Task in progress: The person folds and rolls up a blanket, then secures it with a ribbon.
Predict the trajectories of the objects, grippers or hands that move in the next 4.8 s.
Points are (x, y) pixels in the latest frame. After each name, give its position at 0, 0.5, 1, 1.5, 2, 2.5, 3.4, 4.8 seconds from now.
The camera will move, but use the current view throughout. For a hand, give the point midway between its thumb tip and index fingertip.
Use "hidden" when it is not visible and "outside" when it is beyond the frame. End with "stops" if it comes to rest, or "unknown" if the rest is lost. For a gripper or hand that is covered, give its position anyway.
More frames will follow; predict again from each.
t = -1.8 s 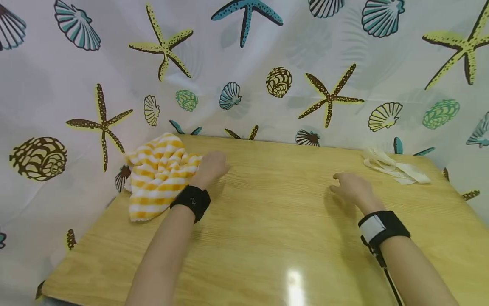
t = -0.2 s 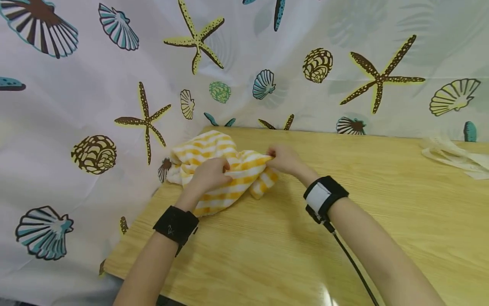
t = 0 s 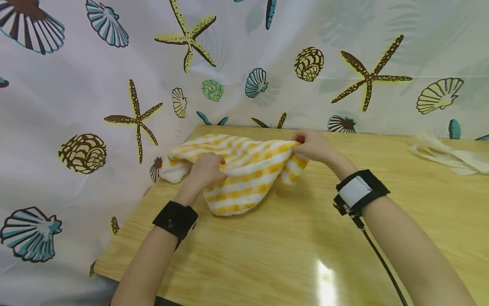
yellow and white checkered blanket: (236, 165) (291, 172) (304, 178) (309, 176) (306, 174) (316, 171) (306, 192) (320, 199)
left hand: (230, 170) (245, 177) (253, 170) (286, 201) (286, 195) (279, 161) (274, 200) (261, 202)
right hand: (292, 149) (370, 145) (387, 174) (355, 206) (365, 200) (382, 180) (363, 219) (461, 234)

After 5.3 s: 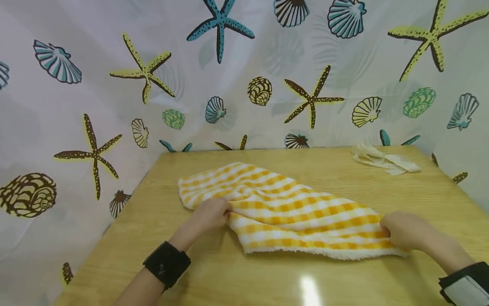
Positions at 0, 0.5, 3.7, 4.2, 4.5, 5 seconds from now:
yellow and white checkered blanket: (280, 211) (283, 213) (258, 218) (256, 218) (260, 214) (252, 216)
left hand: (233, 213) (247, 243) (189, 205) (205, 212) (202, 208) (203, 208)
right hand: (384, 229) (362, 219) unknown

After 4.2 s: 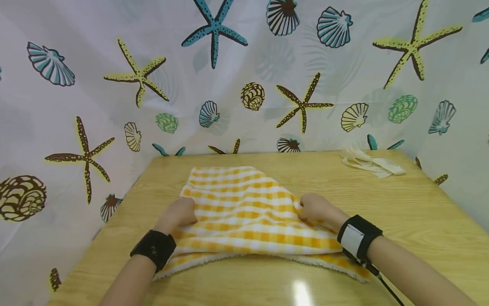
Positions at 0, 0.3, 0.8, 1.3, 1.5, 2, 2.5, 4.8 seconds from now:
yellow and white checkered blanket: (249, 219) (253, 215) (245, 218) (249, 218) (247, 218) (254, 214) (260, 214) (276, 228)
left hand: (199, 215) (195, 210) (197, 211) (197, 210) (195, 210) (194, 210) (194, 210) (198, 189)
right hand: (304, 209) (304, 193) (279, 233) (291, 196) (285, 204) (296, 182) (305, 165) (372, 191)

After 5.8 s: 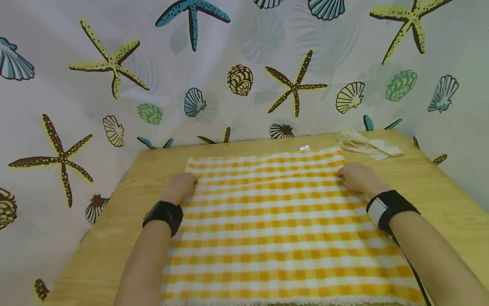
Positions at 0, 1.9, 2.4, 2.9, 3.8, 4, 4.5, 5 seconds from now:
yellow and white checkered blanket: (272, 218) (273, 215) (273, 213) (275, 216) (272, 184) (273, 179) (275, 180) (273, 183)
left hand: (200, 183) (190, 282) (172, 279) (171, 255) (185, 154) (191, 148) (197, 149) (202, 170)

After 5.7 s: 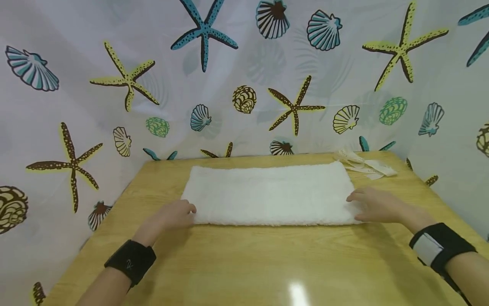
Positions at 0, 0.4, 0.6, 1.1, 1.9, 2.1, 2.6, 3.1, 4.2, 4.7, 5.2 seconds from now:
yellow and white checkered blanket: (270, 196) (270, 196) (269, 195) (270, 195) (269, 201) (268, 203) (269, 205) (270, 206) (272, 219) stops
left hand: (199, 214) (196, 218) (194, 217) (192, 215) (191, 207) (190, 207) (216, 202) (239, 210) (240, 198) (241, 196) (255, 226)
right hand: (346, 207) (348, 210) (348, 209) (350, 212) (351, 237) (349, 243) (336, 206) (328, 202) (337, 237) (330, 227) (294, 206)

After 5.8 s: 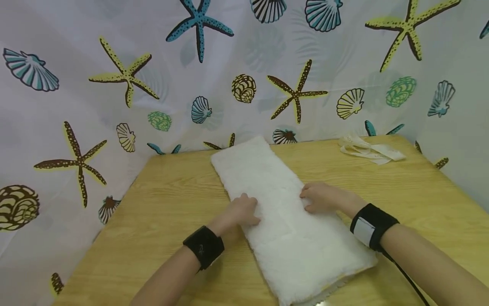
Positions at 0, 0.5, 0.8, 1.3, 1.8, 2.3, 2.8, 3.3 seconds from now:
left hand: (258, 210) (262, 201) (265, 199) (263, 198) (254, 195) (250, 200) (256, 269) (248, 280)
right hand: (301, 200) (308, 210) (312, 215) (309, 214) (298, 205) (302, 202) (317, 264) (320, 271)

